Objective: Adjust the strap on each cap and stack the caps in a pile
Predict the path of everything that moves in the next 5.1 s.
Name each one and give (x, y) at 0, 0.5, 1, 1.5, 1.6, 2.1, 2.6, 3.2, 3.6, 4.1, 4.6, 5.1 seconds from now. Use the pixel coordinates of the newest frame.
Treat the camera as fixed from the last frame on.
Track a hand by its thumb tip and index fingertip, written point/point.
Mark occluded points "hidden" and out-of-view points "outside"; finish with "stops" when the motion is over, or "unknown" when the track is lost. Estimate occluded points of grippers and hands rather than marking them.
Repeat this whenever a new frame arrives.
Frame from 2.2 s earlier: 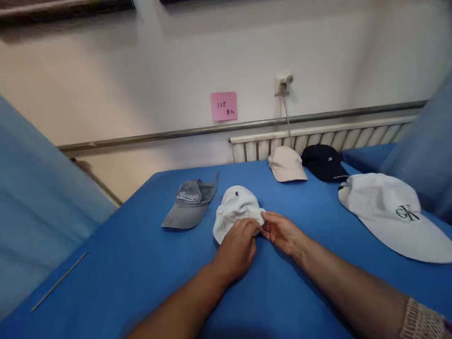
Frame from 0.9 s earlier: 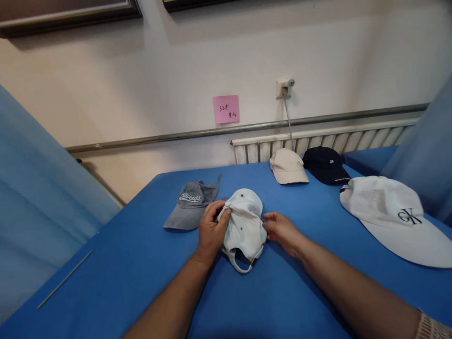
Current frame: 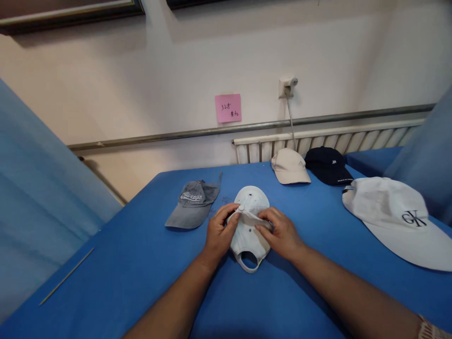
white cap with polo logo: (250, 225) (256, 232) (250, 232) (245, 240) (247, 241) (249, 241) (242, 241) (239, 243) (242, 244) (243, 245) (245, 247) (249, 246)
left hand: (238, 214)/(240, 207) (254, 231)/(258, 225) (230, 214)/(231, 213) (227, 210)/(228, 211) (229, 210)/(230, 211) (234, 214)/(235, 215) (226, 208)/(225, 209) (225, 209)/(225, 209) (222, 222)/(220, 220) (226, 232)/(221, 233) (235, 245)/(236, 238) (248, 238)/(248, 236)
right hand: (260, 225)/(259, 222) (257, 224)/(256, 223) (266, 221)/(269, 222) (262, 226)/(256, 216) (261, 232)/(253, 222) (264, 235)/(259, 232) (267, 223)/(265, 223) (259, 232)/(257, 222) (267, 223)/(262, 223) (267, 224)/(263, 225) (260, 232)/(256, 222) (258, 232)/(258, 237)

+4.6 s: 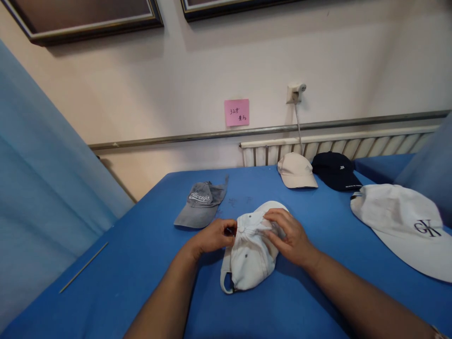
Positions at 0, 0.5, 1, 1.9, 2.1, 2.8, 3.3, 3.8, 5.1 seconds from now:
white cap with polo logo: (253, 246) (257, 246) (250, 231) (252, 231) (253, 238) (250, 241) (260, 223) (259, 223) (254, 248)
left hand: (243, 243)/(244, 237) (256, 238)/(256, 236) (230, 209)/(227, 210) (229, 208)/(227, 210) (229, 208)/(228, 210) (225, 204)/(223, 204) (234, 213)/(231, 206) (230, 208)/(230, 212) (229, 207)/(231, 207)
right hand: (268, 233)/(264, 222) (266, 233)/(265, 237) (278, 216)/(274, 213) (278, 211)/(276, 215) (281, 213)/(280, 220) (276, 217)/(274, 220) (284, 210)/(283, 213) (284, 210)/(282, 213) (268, 225)/(265, 220)

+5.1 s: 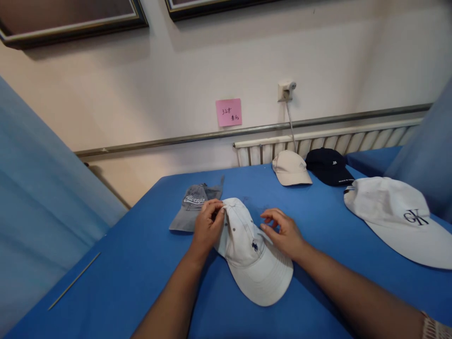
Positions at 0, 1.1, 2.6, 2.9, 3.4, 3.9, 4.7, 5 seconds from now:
white cap with polo logo: (251, 250) (261, 247) (326, 204) (327, 205) (325, 203) (328, 205) (336, 215) (336, 215)
left hand: (224, 209)/(226, 210) (231, 216)/(232, 218) (248, 232)/(251, 232) (248, 233)/(250, 234) (248, 234)/(250, 234) (247, 235)/(251, 235) (210, 210)/(207, 203) (208, 213)/(192, 204)
right hand: (263, 225)/(260, 220) (272, 213)/(273, 215) (341, 180)/(343, 183) (341, 182)/(343, 186) (340, 206)/(335, 202) (369, 245)/(354, 233) (284, 238)/(272, 228) (257, 239)/(250, 235)

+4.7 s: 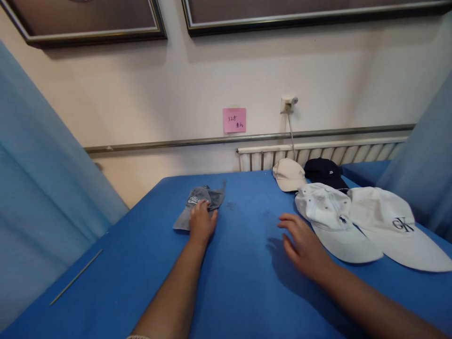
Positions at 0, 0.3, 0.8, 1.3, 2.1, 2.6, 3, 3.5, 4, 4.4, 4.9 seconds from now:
gray cap with white lettering: (200, 204) (200, 204) (210, 208) (220, 218) (267, 237) (254, 210) stops
left hand: (215, 211)/(212, 204) (212, 214)/(197, 205) (216, 222)/(219, 219) (238, 216)/(225, 202) (249, 232)/(256, 237) (243, 219)/(245, 204) (232, 212)/(236, 209) (242, 226)/(246, 220) (225, 220)/(230, 211) (235, 222)/(241, 217) (238, 226)/(245, 223)
right hand: (287, 238)/(276, 228) (260, 240)/(253, 236) (265, 230)/(260, 228) (270, 221)/(266, 220) (279, 211)/(276, 210) (266, 236)/(256, 226) (266, 234)/(260, 226) (262, 238)/(254, 235) (258, 246)/(258, 240) (254, 251)/(249, 241) (253, 248)/(257, 246)

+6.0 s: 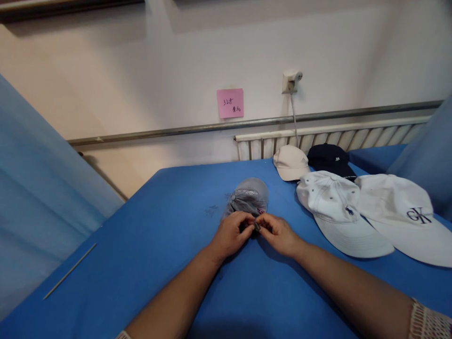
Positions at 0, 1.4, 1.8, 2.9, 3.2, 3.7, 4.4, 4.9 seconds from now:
left hand: (253, 227)/(256, 225) (251, 224)/(254, 228) (247, 224)/(250, 219) (226, 261)/(238, 247) (230, 254)/(231, 249) (236, 217)/(234, 213) (251, 218)/(248, 222) (252, 222)/(248, 225)
right hand: (259, 228)/(255, 227) (255, 229)/(257, 226) (254, 230)/(251, 223) (258, 224)/(256, 218) (258, 227)/(254, 220) (261, 223)/(258, 216) (260, 227)/(255, 220) (259, 228)/(254, 220)

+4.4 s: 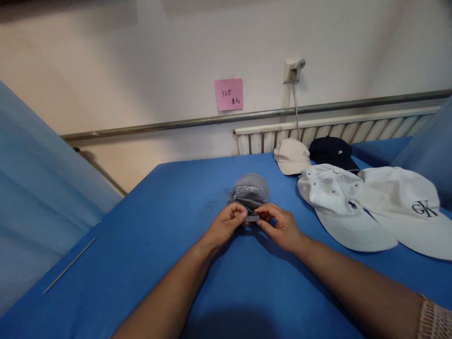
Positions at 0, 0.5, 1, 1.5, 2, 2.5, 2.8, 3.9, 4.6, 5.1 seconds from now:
left hand: (251, 213)/(247, 217) (251, 216)/(248, 220) (253, 219)/(250, 222) (253, 220)/(251, 223) (252, 221)/(252, 224) (257, 221)/(256, 219) (256, 222)/(254, 222) (251, 219)/(249, 215) (256, 222)/(254, 218) (253, 218)/(253, 225)

